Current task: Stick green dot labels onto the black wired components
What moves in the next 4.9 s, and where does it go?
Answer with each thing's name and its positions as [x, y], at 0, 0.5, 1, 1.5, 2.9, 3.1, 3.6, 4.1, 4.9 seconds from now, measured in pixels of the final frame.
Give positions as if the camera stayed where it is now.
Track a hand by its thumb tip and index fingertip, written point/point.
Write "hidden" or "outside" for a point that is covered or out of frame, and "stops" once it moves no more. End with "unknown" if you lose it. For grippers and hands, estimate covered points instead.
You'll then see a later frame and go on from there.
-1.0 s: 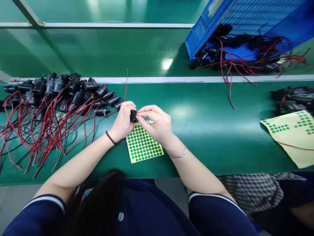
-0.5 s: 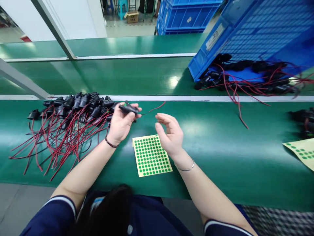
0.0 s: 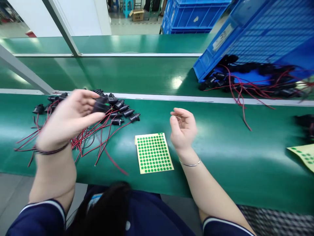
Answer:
black wired component: [101, 106] [123, 109] hidden hidden hidden hidden hidden hidden hidden
black wired component: hidden hidden [217, 75] [151, 115] [146, 123] stops
left hand: [102, 115]/[95, 99] [128, 112]/[125, 105] [144, 132]/[145, 129] [153, 121]/[151, 110] [150, 128]/[149, 120] [149, 128]/[149, 120] [150, 129]/[151, 122] [150, 128]/[151, 123] [149, 127]/[148, 122]
right hand: [172, 117]/[174, 111] [175, 104]/[177, 101] [208, 83]/[208, 81] [157, 113]/[155, 111] [152, 123]/[154, 122] [153, 125]/[154, 125] [155, 126]/[153, 128] [153, 126]/[153, 126] [151, 127]/[152, 123]

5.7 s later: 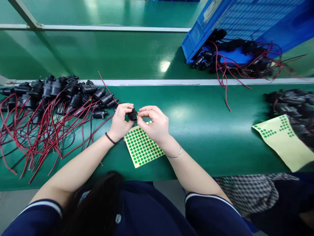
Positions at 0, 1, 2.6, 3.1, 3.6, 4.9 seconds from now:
black wired component: [132, 115] [132, 115] hidden [107, 102] [108, 97] hidden
right hand: [140, 116]/[138, 118] [139, 117]/[137, 119] [154, 106]/[155, 101] [152, 105]/[153, 101] [153, 104]/[154, 101] [210, 68]/[226, 65]

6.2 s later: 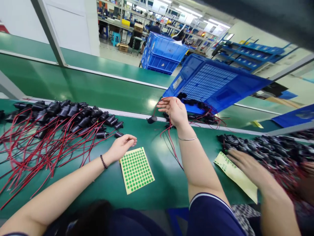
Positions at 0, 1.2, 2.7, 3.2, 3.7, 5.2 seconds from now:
black wired component: [152, 119] [130, 139] [131, 145] [133, 146] [133, 145] [134, 143]
left hand: [136, 140]/[136, 139] [134, 144]/[134, 136] [134, 147]/[134, 144] [134, 148]/[134, 146] [133, 147]/[135, 144] [132, 143]/[136, 139]
right hand: [171, 95]/[163, 101] [143, 151]/[142, 150] [136, 149]/[138, 148] [137, 150]/[137, 149] [136, 149]/[137, 144] [140, 145]/[139, 146]

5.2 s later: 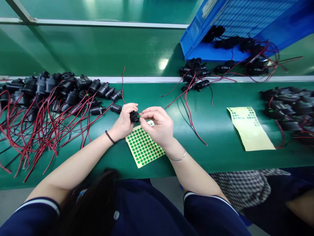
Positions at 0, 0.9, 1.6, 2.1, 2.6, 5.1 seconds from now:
black wired component: [134, 117] [136, 120] [135, 121] [135, 121] [135, 119] [120, 113]
left hand: [134, 117]/[137, 112] [136, 118]/[138, 114] [136, 118]/[137, 117] [136, 118]/[139, 117] [136, 117]/[137, 114] [123, 118]/[123, 111]
right hand: [142, 118]/[141, 119] [142, 118]/[140, 121] [141, 120]/[139, 123] [141, 120]/[139, 121] [142, 120]/[136, 120] [191, 54]/[193, 65]

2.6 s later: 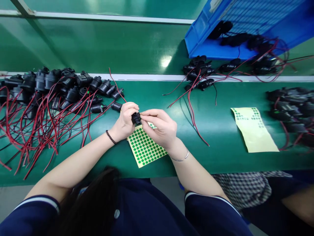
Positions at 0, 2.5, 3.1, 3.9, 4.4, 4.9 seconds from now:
yellow sheet of green dot labels: [148, 146] [148, 146] [148, 146] [147, 145] [152, 139] [148, 126]
black wired component: [136, 119] [122, 111] [112, 105] stops
black wired component: hidden [194, 69] [132, 100] [125, 108] [125, 115] [128, 114]
left hand: [137, 116]/[139, 113] [124, 117]/[124, 109] [139, 109]/[138, 95] [138, 111]/[128, 99] [139, 116]/[132, 115] [143, 117]/[134, 116]
right hand: [144, 120]/[138, 119] [197, 51]/[199, 63] [149, 91]/[149, 96] [143, 136]/[140, 125] [153, 124]/[154, 118] [150, 113]/[151, 110]

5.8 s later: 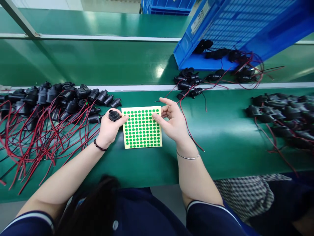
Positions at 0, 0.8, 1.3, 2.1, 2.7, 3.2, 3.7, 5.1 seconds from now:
yellow sheet of green dot labels: [142, 127] [141, 131] [140, 126] [142, 126] [142, 130] [144, 133] [144, 140] [151, 147]
black wired component: [115, 116] [117, 117] [116, 117] [120, 119] [120, 121] [118, 121] [122, 124] [79, 98]
left hand: [131, 118]/[121, 117] [129, 119]/[127, 113] [128, 117]/[125, 109] [133, 120]/[130, 114] [133, 121]/[129, 119] [135, 124]/[127, 122] [139, 127]/[131, 127] [105, 102]/[78, 87]
right hand: [152, 115]/[158, 99] [151, 121]/[147, 109] [153, 120]/[151, 102] [148, 120]/[148, 113] [149, 121]/[150, 121] [151, 123]/[154, 122] [148, 131]/[149, 123] [149, 136]/[149, 130]

